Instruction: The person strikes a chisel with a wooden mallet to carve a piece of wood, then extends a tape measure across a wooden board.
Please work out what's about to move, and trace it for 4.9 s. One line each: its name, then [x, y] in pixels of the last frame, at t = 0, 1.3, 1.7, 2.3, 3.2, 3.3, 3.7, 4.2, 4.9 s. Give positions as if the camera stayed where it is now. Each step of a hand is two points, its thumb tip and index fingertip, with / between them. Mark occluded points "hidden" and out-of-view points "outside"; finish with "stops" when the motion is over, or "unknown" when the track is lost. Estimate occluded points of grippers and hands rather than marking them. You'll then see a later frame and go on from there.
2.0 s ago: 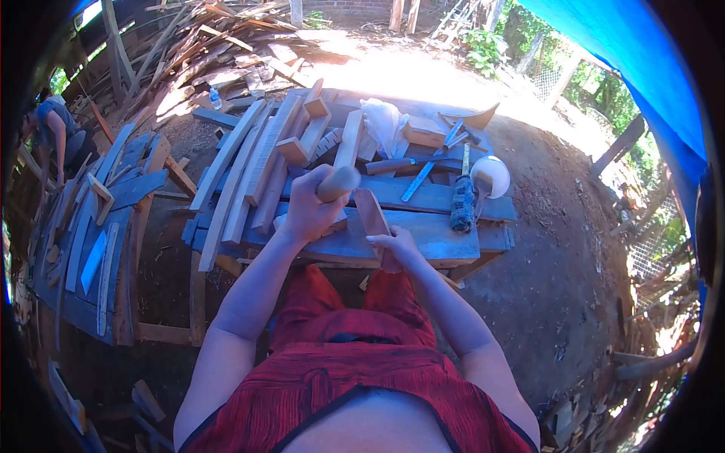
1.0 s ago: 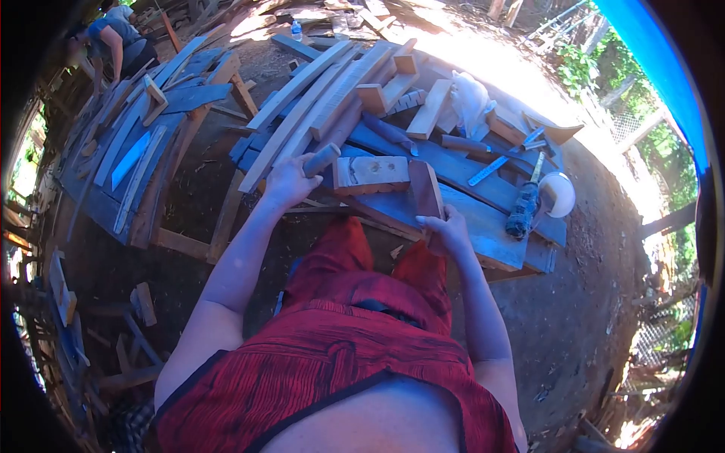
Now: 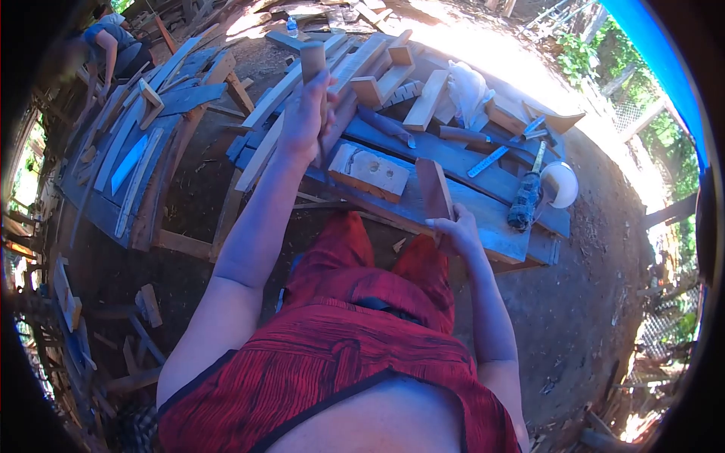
wooden-handled chisel: [316, 91] [366, 91] [376, 94] [386, 101] [386, 100] [388, 101] [379, 100] [322, 118] [374, 105]
dark wooden block mallet: [436, 197] [445, 170] [409, 55] outside [410, 48] [411, 34] [425, 51] [410, 194] [417, 196]
left hand: [330, 78]/[334, 83] [389, 91]/[374, 86] [397, 96]/[382, 89] [407, 103]/[390, 98] [405, 104]/[389, 95] [406, 103]/[388, 96] [399, 102]/[384, 95] [322, 95]/[311, 98] [402, 109]/[393, 108]
right hand: [431, 221]/[440, 215] [437, 200]/[453, 186] [418, 83]/[445, 52] [422, 13]/[446, 4] [432, 70]/[433, 37] [423, 67]/[436, 39] [427, 91]/[446, 82] [398, 221]/[415, 212] [407, 223]/[419, 212]

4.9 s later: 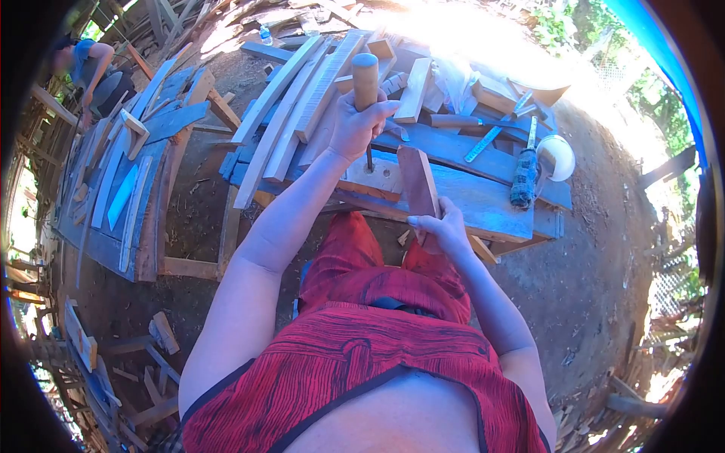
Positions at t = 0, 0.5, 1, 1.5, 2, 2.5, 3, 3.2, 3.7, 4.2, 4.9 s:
wooden-handled chisel: [366, 104] [390, 105] [410, 116] [417, 121] [415, 122] [408, 120] [362, 103] [324, 107] [342, 100] [357, 101] [360, 98]
dark wooden block mallet: [419, 190] [515, 81] [570, 48] [494, 93] [484, 109] [506, 112] [415, 201] [422, 201] [439, 180] [380, 42] [380, 43]
left hand: [395, 105]/[385, 105] [417, 117]/[405, 115] [434, 136]/[420, 131] [436, 142]/[426, 135] [435, 143]/[425, 136] [431, 142]/[420, 136] [391, 107]/[380, 108] [346, 88]/[340, 91] [361, 93]/[345, 89] [377, 101]/[357, 95] [380, 101]/[357, 95]
right hand: [414, 218]/[423, 205] [481, 127]/[490, 108] [522, 70]/[519, 61] [498, 119]/[503, 101] [495, 128]/[497, 116] [488, 167]/[500, 136] [409, 240]/[437, 219] [413, 236]/[440, 218] [431, 211]/[454, 194] [378, 67]/[398, 32] [391, 83]/[412, 43]

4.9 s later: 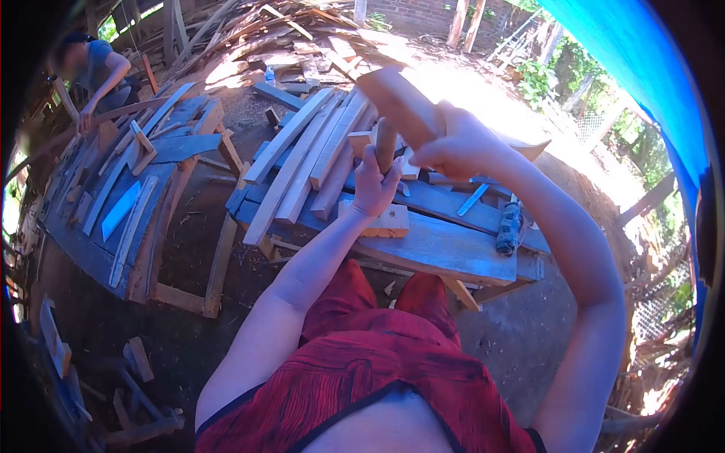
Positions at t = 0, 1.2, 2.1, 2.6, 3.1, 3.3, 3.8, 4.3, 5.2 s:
wooden-handled chisel: [384, 156] [402, 173] [498, 220] [494, 231] [491, 231] [490, 231] [491, 233] [513, 218] [473, 228]
dark wooden block mallet: [406, 111] [471, 226] [473, 234] stops
short wood block with carved holes: [376, 220] [376, 220] [381, 219] [381, 220] [345, 206] [245, 215] [218, 232] [382, 226] [404, 226]
left hand: [400, 160]/[382, 153] [409, 187]/[400, 186] [367, 240]/[362, 194] [365, 240]/[365, 201] [340, 235]/[315, 207] [252, 240]/[241, 227] [213, 249]/[221, 243] [370, 249]/[359, 208] [399, 246]/[402, 217]
right hand: [425, 150]/[438, 117] [466, 243]/[489, 211] [516, 225]/[507, 221] [502, 245]/[506, 238] [496, 246]/[503, 239] [496, 246]/[502, 239] [495, 244]/[500, 238] [518, 241]/[520, 234] [486, 249]/[490, 242]

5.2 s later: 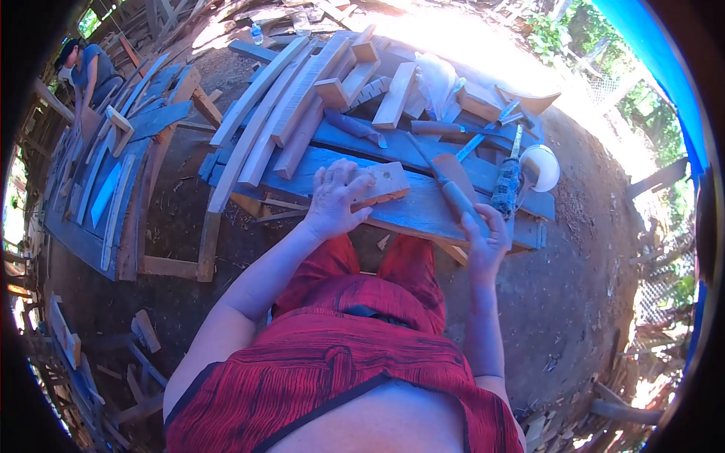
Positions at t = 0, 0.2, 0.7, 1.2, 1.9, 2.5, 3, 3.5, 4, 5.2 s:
wooden-handled chisel: [451, 190] [431, 190] [419, 185] [491, 179] [508, 155] [497, 155] [499, 162] stops
dark wooden block mallet: [457, 183] [457, 183] [457, 183] [457, 183] [457, 183] [457, 183] [461, 186] [476, 189] hidden hidden
short wood block with carved holes: [372, 185] [372, 184] [375, 183] [378, 183] [376, 181] [376, 181] [377, 180] [401, 174] [398, 165] [397, 164]
left hand: [365, 208]/[366, 175] [368, 207]/[369, 179] [371, 204]/[368, 177] [372, 204]/[370, 177] [372, 202]/[369, 178] [371, 202]/[368, 172] [367, 203]/[365, 166] [392, 196]/[387, 162] [389, 187]/[380, 157] [388, 186]/[379, 157]
right hand: [468, 217]/[474, 208] [438, 213]/[447, 201] [419, 207]/[430, 187] [483, 198]/[497, 181] [507, 163]/[508, 155] [481, 167]/[493, 154] [456, 208]/[469, 183] [469, 210]/[485, 187] [455, 168]/[454, 152] [444, 168]/[446, 165]

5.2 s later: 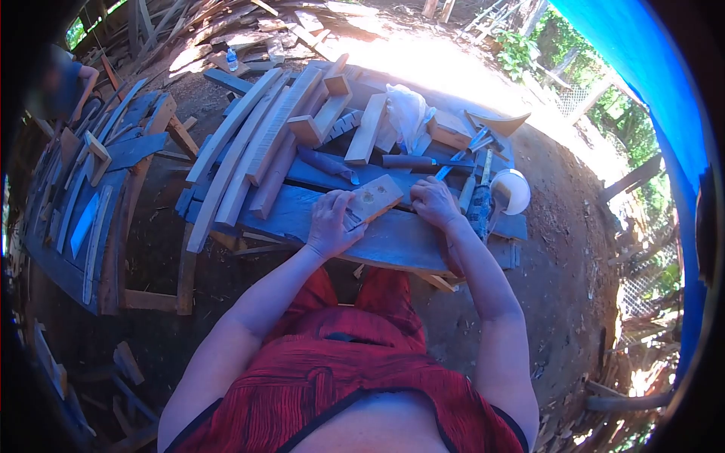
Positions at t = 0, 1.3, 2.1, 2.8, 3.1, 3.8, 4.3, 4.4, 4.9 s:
short wood block with carved holes: [369, 202] [368, 204] [417, 180] [413, 186] stops
blue measuring tape strip: [455, 159] [522, 232] [562, 220] [437, 172] [411, 197] [413, 188] [338, 217] [328, 247] [333, 264]
long pale wooden board: [229, 159] [229, 159] [229, 159] [237, 152] [239, 149] [284, 171] [315, 182] [314, 185] [323, 171]
left hand: [362, 224]/[352, 197] [359, 227]/[350, 197] [409, 203]/[405, 172] [220, 228]/[203, 211] [214, 227]/[196, 216] [214, 284]/[204, 260] [253, 271]/[215, 236] [252, 272]/[210, 236] [253, 277]/[234, 247]
right hand: [416, 202]/[417, 199] [592, 271]/[587, 238] [638, 322]/[651, 290] [586, 260]/[582, 257] [567, 260]/[564, 256] [564, 258]/[563, 253] [476, 230]/[472, 226] [467, 230]/[463, 227] [455, 235]/[466, 221]

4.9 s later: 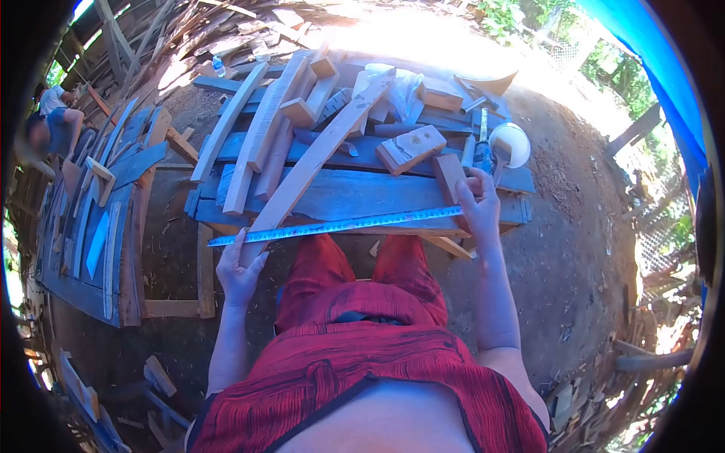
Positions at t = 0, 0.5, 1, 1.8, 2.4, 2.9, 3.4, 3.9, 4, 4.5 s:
dark wooden block mallet: [451, 181] [452, 175] [465, 130] [454, 139] stops
blue measuring tape strip: [338, 225] [316, 222] [319, 206] [365, 230] [390, 243] [388, 237] [395, 230] [411, 202] [426, 188] [412, 230]
long pale wooden board: [322, 149] [289, 118] [263, 90] [351, 124] [398, 166] [397, 221] [408, 228] [389, 219] [391, 218] [407, 215]
left hand: [264, 257]/[242, 230] [231, 247]/[204, 224] [215, 252]/[188, 232] [268, 242]/[245, 214] [311, 242]/[295, 209] [316, 254]/[310, 218] [312, 250]/[309, 213] [304, 229]/[287, 198] [304, 226]/[289, 199] [298, 220]/[289, 202]
right hand: [457, 187]/[467, 173] [449, 202]/[467, 177] [455, 130]/[473, 130] [504, 177]/[511, 175] [517, 278]/[508, 232] [520, 259]/[519, 238] [513, 248]/[506, 236] [538, 230]/[528, 225] [549, 234]/[539, 229] [526, 237]/[522, 235]

